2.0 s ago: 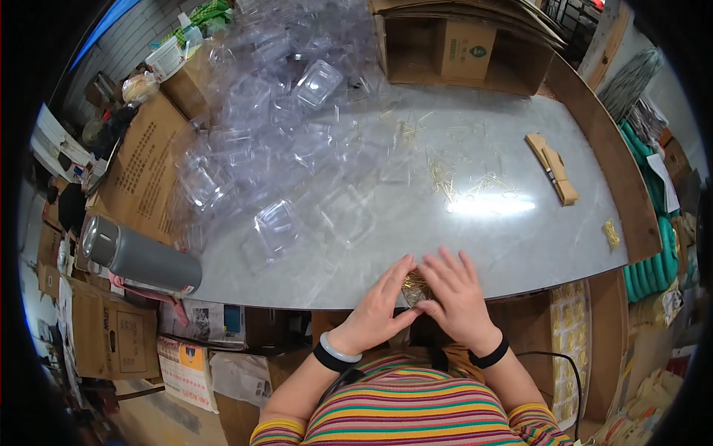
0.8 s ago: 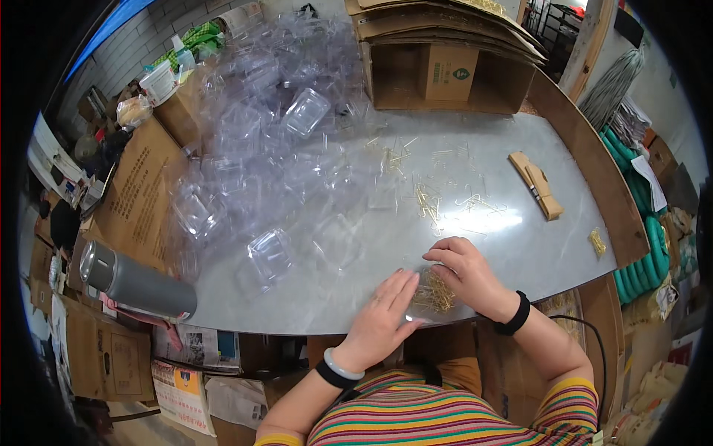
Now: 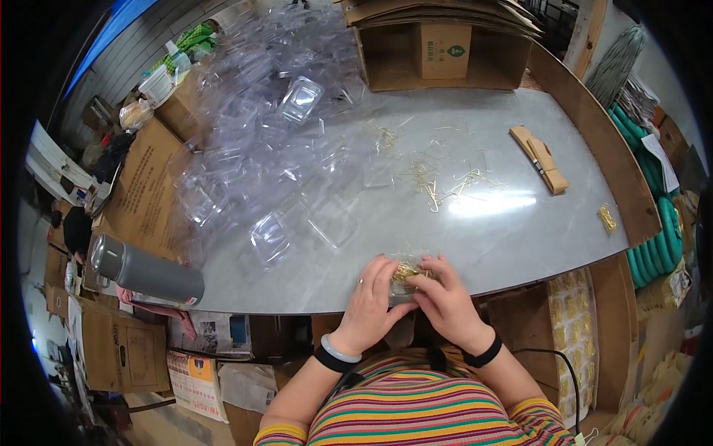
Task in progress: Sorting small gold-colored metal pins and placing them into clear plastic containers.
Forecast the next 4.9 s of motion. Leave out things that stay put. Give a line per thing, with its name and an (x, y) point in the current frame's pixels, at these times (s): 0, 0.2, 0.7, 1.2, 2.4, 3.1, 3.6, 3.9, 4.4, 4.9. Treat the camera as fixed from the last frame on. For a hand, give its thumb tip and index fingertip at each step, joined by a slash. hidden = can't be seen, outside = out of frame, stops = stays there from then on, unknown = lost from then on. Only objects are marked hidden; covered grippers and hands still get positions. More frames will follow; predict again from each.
clear plastic container of gold pins: (408, 275) (410, 277) (415, 278) (411, 280) (404, 287) (402, 284) (398, 278) (391, 279) (403, 269) (404, 267)
left hand: (408, 304)/(396, 263) (408, 301)/(395, 262) (414, 302)/(405, 260) (418, 300)/(386, 250) (411, 305)/(391, 254) (409, 307)/(391, 259) (402, 301)/(395, 272) (400, 300)/(380, 257) (382, 283)/(364, 253) (410, 290)/(387, 251)
right hand: (417, 298)/(413, 276) (429, 289)/(430, 263) (417, 248)/(393, 243) (422, 271)/(416, 253) (415, 295)/(415, 270) (427, 290)/(431, 274) (417, 286)/(420, 268) (409, 277)/(410, 259) (419, 278)/(418, 265) (435, 278)/(439, 262)

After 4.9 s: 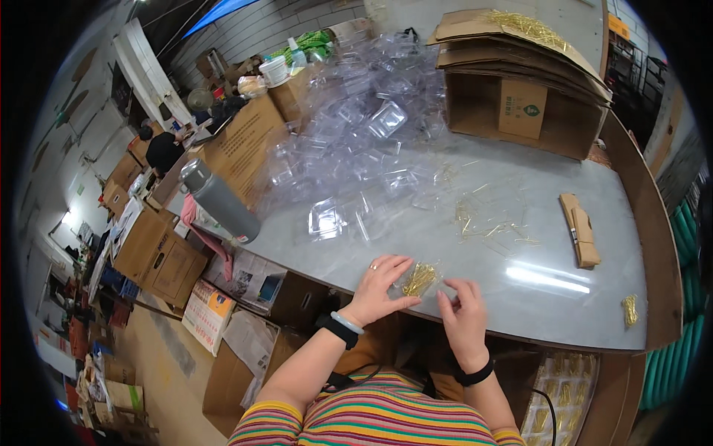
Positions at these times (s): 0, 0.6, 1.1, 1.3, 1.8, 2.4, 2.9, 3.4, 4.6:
clear plastic container of gold pins: (419, 280) (416, 284) (411, 278) (408, 275) (409, 282) (410, 287) (408, 285) (397, 286) (394, 291)
left hand: (416, 301)/(411, 261) (414, 307)/(416, 272) (408, 308)/(417, 274) (408, 310)/(416, 273) (407, 308)/(414, 275) (404, 305)/(414, 275) (405, 305)/(411, 278) (394, 305)/(406, 261) (391, 315)/(393, 271)
right hand: (437, 297)/(447, 284) (438, 294)/(444, 293) (432, 292)/(437, 287) (444, 286)/(448, 280) (440, 286)/(443, 284) (439, 289)/(446, 291) (428, 293)/(436, 277) (409, 303)/(415, 278) (408, 315)/(412, 280)

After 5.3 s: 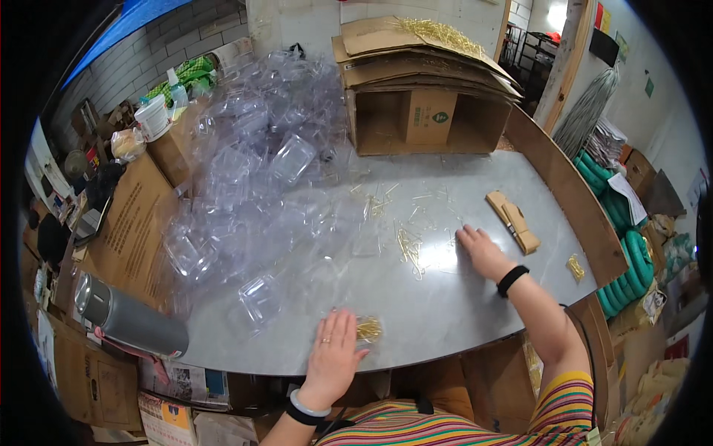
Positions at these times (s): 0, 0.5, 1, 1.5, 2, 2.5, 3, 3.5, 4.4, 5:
clear plastic container of gold pins: (364, 330) (319, 314) stops
bunch of loose gold pins: (417, 248) (409, 257) (414, 309) (408, 315) (398, 329) (416, 333) (411, 331) (404, 335) (391, 343) (404, 344)
left hand: (364, 352)/(355, 318) (392, 359)/(399, 339) (392, 349)/(380, 315) (402, 349)/(396, 313) (409, 347)/(377, 305) (407, 349)/(411, 311) (405, 348)/(407, 314) (392, 346)/(393, 314) (386, 354)/(383, 329) (393, 353)/(399, 326)
right hand: (474, 252)/(464, 231) (420, 255)/(408, 241) (441, 321)/(423, 286) (426, 335)/(408, 296) (418, 338)/(385, 311) (435, 341)/(426, 315) (420, 340)/(423, 316) (421, 348)/(417, 316) (403, 352)/(400, 334) (409, 359)/(413, 320)

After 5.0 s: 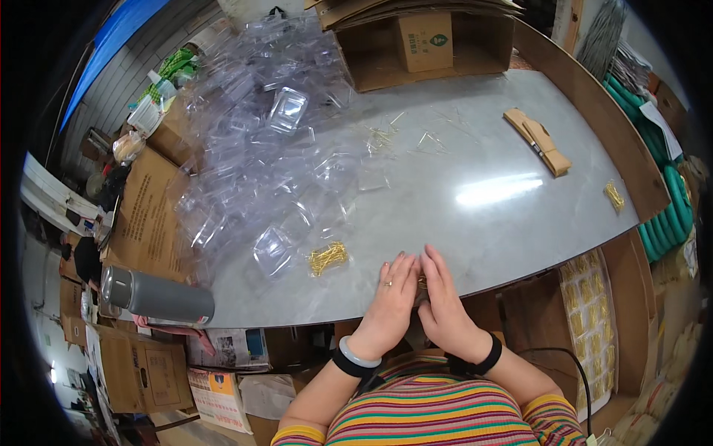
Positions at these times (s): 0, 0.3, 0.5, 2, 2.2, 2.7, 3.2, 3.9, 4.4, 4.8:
clear plastic container of gold pins: (328, 258) (328, 258) (328, 258) (328, 258) (328, 258) (328, 258) (326, 258) (340, 312) (391, 329) (379, 333)
bunch of loose gold pins: (421, 284) (422, 282) (419, 279) hidden hidden hidden (400, 278) (400, 280) (387, 318) hidden
left hand: (412, 295)/(416, 264) (405, 294)/(411, 266) (404, 293)/(407, 260) (416, 287)/(410, 264) (425, 282)/(418, 262) (423, 281)/(412, 244) (320, 285)/(320, 282) (323, 325)/(329, 323) (373, 334)/(379, 339) (370, 336)/(375, 336)
right hand: (429, 301)/(426, 256) (434, 301)/(424, 260) (429, 294)/(420, 263) (428, 284)/(415, 259) (447, 278)/(435, 254) (434, 279)/(418, 258) (423, 284)/(414, 274) (425, 288)/(413, 276) (416, 324)/(399, 310) (406, 329)/(394, 324)

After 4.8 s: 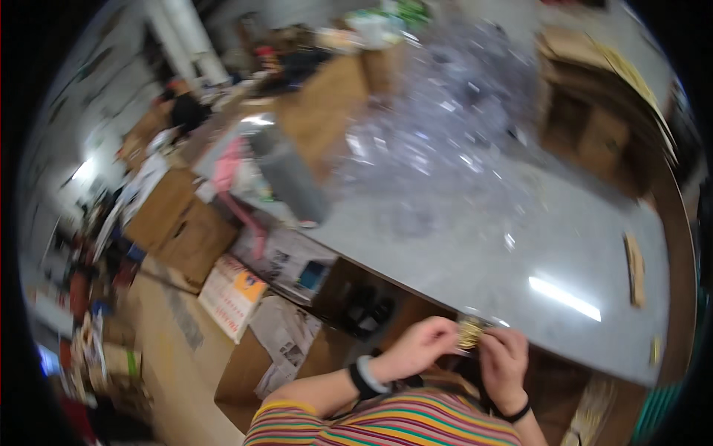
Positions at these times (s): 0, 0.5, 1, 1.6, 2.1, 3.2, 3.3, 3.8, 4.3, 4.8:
clear plastic container of gold pins: (469, 334) (514, 297) (508, 304) (495, 303) (496, 309) (514, 306) (512, 305) (516, 301) (497, 275) (493, 271)
small bunch of gold pins: (590, 214) (590, 214) (590, 214) (590, 214) (590, 214) hidden hidden hidden (538, 312) (544, 318)
left hand: (456, 333)/(457, 336) (505, 309)/(508, 277) (496, 317)/(504, 282) (479, 331)/(492, 270) (487, 340)/(500, 288) (496, 334)/(509, 294) (493, 330)/(507, 293) (495, 318)/(513, 288) (480, 284)/(498, 259) (516, 337)/(530, 303)
right hand: (485, 345)/(484, 335) (521, 309)/(525, 295) (503, 328)/(526, 303) (482, 324)/(504, 295) (496, 327)/(504, 297) (565, 222)/(576, 206) (547, 241)/(550, 221) (540, 327)/(537, 305) (532, 329)/(547, 307) (544, 333)/(548, 321)

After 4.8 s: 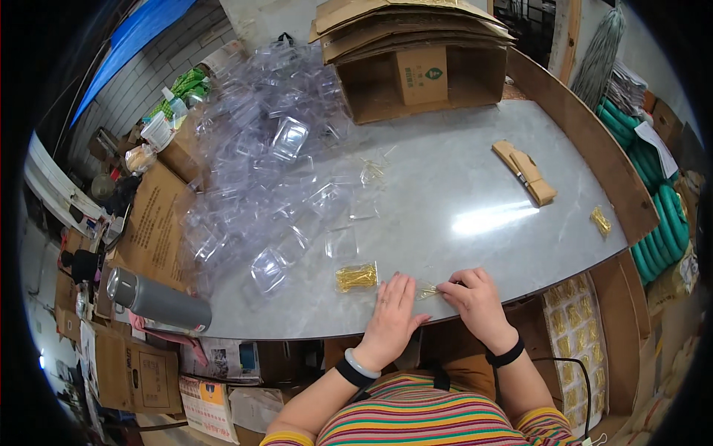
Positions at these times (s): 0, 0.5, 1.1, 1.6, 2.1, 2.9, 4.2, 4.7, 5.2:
clear plastic container of gold pins: (358, 277) (358, 277) (358, 277) (358, 277) (358, 277) (364, 281) (375, 297) stops
small bunch of gold pins: (429, 291) (412, 294) (413, 304) (408, 314) (403, 314) (401, 308) hidden hidden hidden
left hand: (423, 317)/(413, 282) (411, 307)/(417, 289) (406, 312)/(413, 302) (404, 319)/(406, 313) (403, 323)/(403, 315) (362, 305)/(361, 277) (377, 320)/(358, 280) (373, 312)/(360, 280) (372, 312)/(358, 280)
right hand: (449, 297)/(443, 286) (429, 299)/(420, 279) (423, 316)/(421, 278) (426, 333)/(419, 309) (417, 330)/(411, 315) (427, 312)/(427, 308) (382, 314)/(385, 275) (434, 322)/(438, 302) (399, 330)/(402, 307)

